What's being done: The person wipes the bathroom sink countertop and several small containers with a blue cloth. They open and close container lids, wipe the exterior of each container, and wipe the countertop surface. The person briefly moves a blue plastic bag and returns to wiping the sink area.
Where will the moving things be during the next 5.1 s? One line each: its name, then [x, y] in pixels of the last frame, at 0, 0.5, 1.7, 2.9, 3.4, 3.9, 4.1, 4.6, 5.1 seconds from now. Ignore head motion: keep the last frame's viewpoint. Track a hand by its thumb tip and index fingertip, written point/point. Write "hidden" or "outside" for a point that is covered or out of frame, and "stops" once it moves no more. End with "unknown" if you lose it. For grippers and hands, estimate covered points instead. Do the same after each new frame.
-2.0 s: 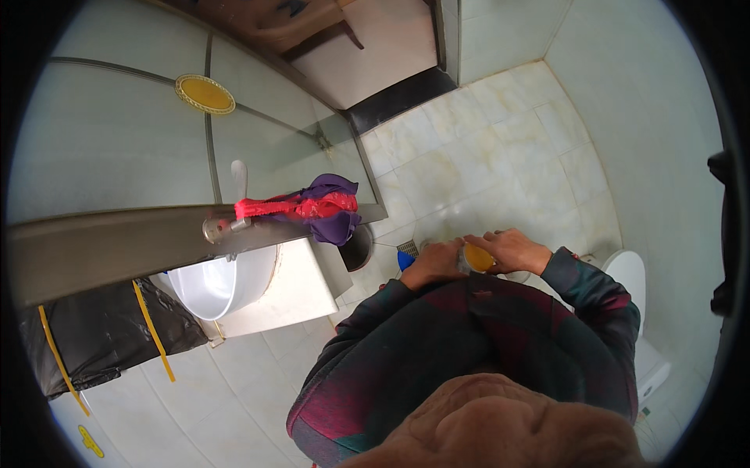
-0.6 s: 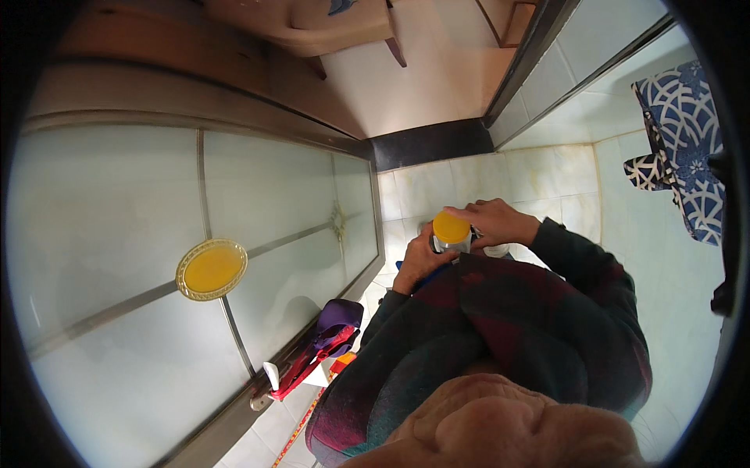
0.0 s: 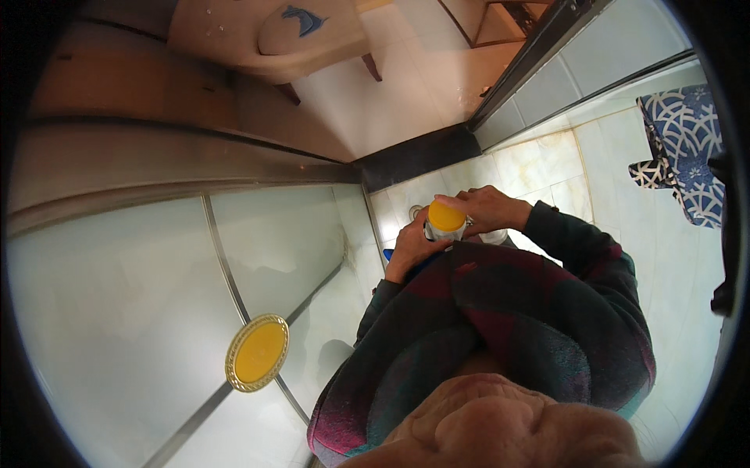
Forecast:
clear plastic jar with yellow lid: [445, 221] [437, 198] [410, 116] [407, 54] [398, 25] outside outside outside outside
small clear glass container: [493, 236] [483, 208] [454, 124] [442, 57] [425, 25] outside outside outside outside
blue cloth: [389, 255] [386, 242] hidden hidden [348, 45] [367, 1] outside outside outside
left hand: [450, 243]/[433, 206] [444, 219]/[422, 186] [421, 134]/[402, 115] [415, 66]/[398, 57] [403, 33]/[390, 28] outside outside outside outside
right hand: [467, 234]/[438, 195] [457, 209]/[427, 174] [429, 125]/[402, 86] [420, 54]/[409, 35] [410, 23]/[405, 8] outside outside outside outside

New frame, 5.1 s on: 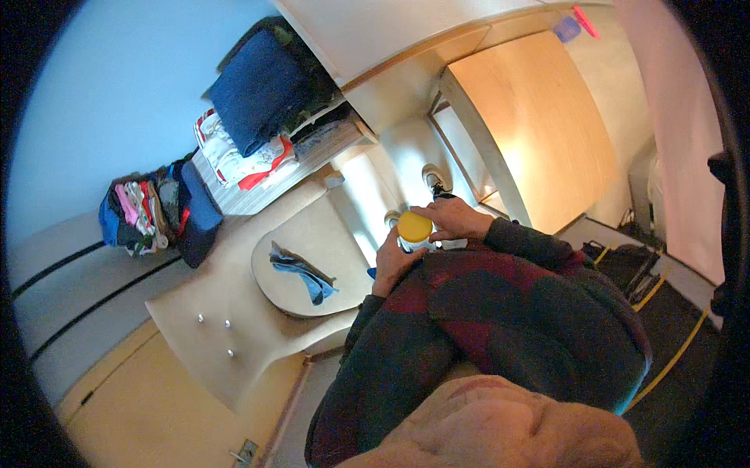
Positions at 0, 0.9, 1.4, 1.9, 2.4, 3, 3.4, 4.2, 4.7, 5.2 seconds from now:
clear plastic jar with yellow lid: [414, 232] [429, 221] [412, 252] [411, 247] [406, 228] [418, 251] [418, 238] [400, 276] [419, 301] [448, 346]
small clear glass container: [454, 242] [471, 208] [464, 213] [443, 190] [407, 161] [401, 167] [415, 192] [379, 234] [374, 251] [369, 315]
blue cloth: [373, 273] [410, 275] [411, 304] [437, 271] [435, 255] [444, 259] [443, 251] [432, 276] [442, 290] [463, 331]
left hand: [426, 250]/[401, 223] [444, 230]/[414, 219] [425, 259]/[400, 252] [424, 249]/[402, 250] [418, 230]/[400, 234] [422, 249]/[420, 253] [427, 236]/[419, 241] [404, 275]/[398, 279] [421, 300]/[420, 303] [447, 348]/[453, 343]
right hand: [431, 240]/[412, 207] [452, 212]/[427, 189] [458, 220]/[448, 209] [442, 185]/[434, 179] [408, 161]/[402, 149] [399, 165]/[400, 157] [417, 189]/[411, 182] [378, 234]/[364, 232] [373, 257]/[360, 254] [367, 321]/[354, 321]

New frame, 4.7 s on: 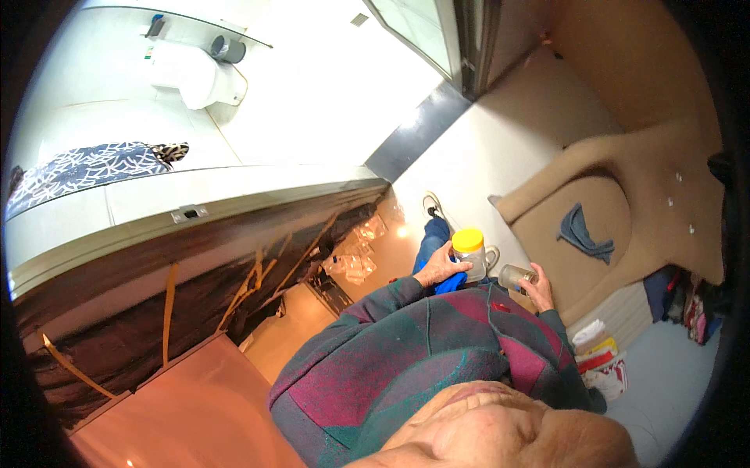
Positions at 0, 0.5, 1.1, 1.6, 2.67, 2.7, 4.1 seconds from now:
clear plastic jar with yellow lid: [470, 253] [414, 195] [397, 134] [346, 97] [271, 49] [269, 46] outside
small clear glass container: [517, 278] [520, 212] [448, 84] [408, 47] [302, 12] [298, 11] outside
blue cloth: [450, 278] [408, 233] [406, 169] [357, 121] [273, 62] [271, 60] [251, 4]
left hand: [470, 266]/[465, 240] [419, 203]/[406, 189] [404, 137]/[388, 137] [350, 95]/[342, 99] [273, 47]/[270, 51] [270, 46]/[267, 49] outside
right hand: [519, 279]/[529, 263] [523, 211]/[534, 192] [452, 84]/[450, 67] [409, 46]/[411, 32] [302, 6]/[313, 7] [298, 4]/[308, 6] outside

